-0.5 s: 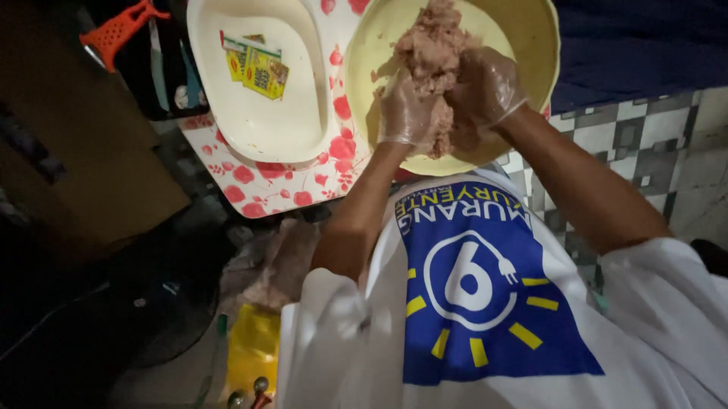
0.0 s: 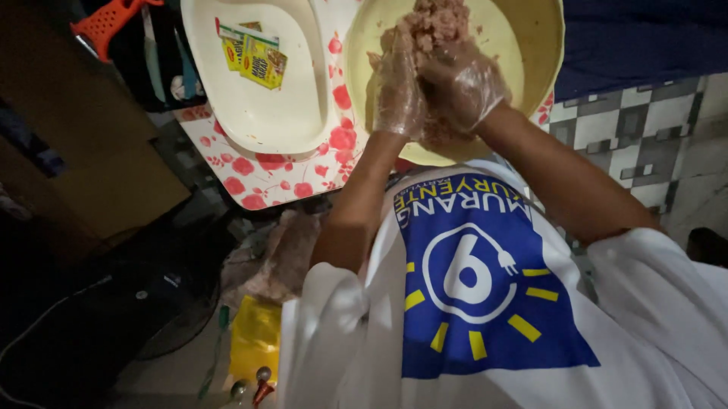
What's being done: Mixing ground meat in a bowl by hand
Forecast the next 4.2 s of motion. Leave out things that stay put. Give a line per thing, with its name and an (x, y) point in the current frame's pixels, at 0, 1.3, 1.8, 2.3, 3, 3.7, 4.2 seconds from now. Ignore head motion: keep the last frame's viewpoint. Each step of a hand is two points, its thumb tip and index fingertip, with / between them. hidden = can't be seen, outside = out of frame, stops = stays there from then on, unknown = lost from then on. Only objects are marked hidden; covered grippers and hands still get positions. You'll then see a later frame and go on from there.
pink ground meat: (438, 51) (446, 69) (447, 71) (448, 70) (448, 79) (446, 79) (447, 68)
left hand: (405, 75)/(395, 61) (429, 96)/(437, 82) (449, 96)/(436, 93) (444, 108)/(433, 74) (441, 101)/(413, 74) (417, 102)/(428, 67) (432, 90)/(436, 90)
right hand: (426, 75)/(421, 72) (484, 77)/(487, 76) (465, 83)/(469, 66) (461, 106)/(458, 89) (467, 103)/(484, 60) (450, 104)/(449, 75) (461, 82)/(459, 67)

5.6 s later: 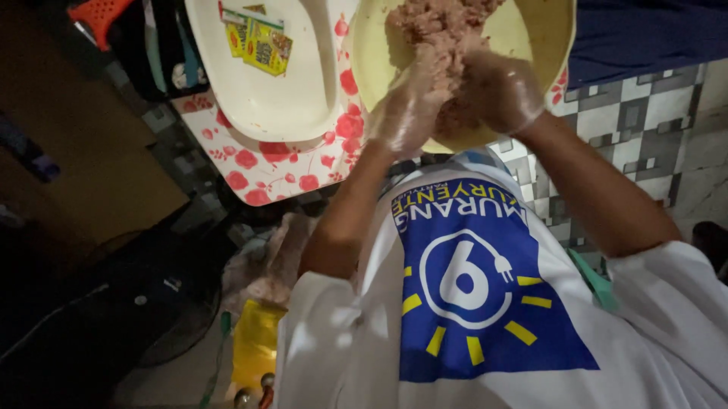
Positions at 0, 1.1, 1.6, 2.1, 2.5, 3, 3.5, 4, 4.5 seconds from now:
pink ground meat: (447, 51) (445, 66) (443, 57) (445, 60) (439, 45) (449, 60) (442, 47) (443, 44) (455, 57)
left hand: (437, 91)/(435, 43) (398, 89)/(405, 93) (432, 91)/(424, 61) (405, 45)/(413, 43) (437, 93)/(422, 88) (420, 104)/(418, 102) (445, 95)/(426, 59) (416, 81)/(426, 52) (409, 77)/(414, 46)
right hand: (475, 80)/(474, 81) (469, 99)/(486, 50) (484, 59)/(458, 60) (452, 62)/(453, 64) (447, 79)/(446, 60) (468, 106)/(473, 67) (442, 98)/(454, 61) (432, 82)/(433, 66) (482, 74)/(493, 54)

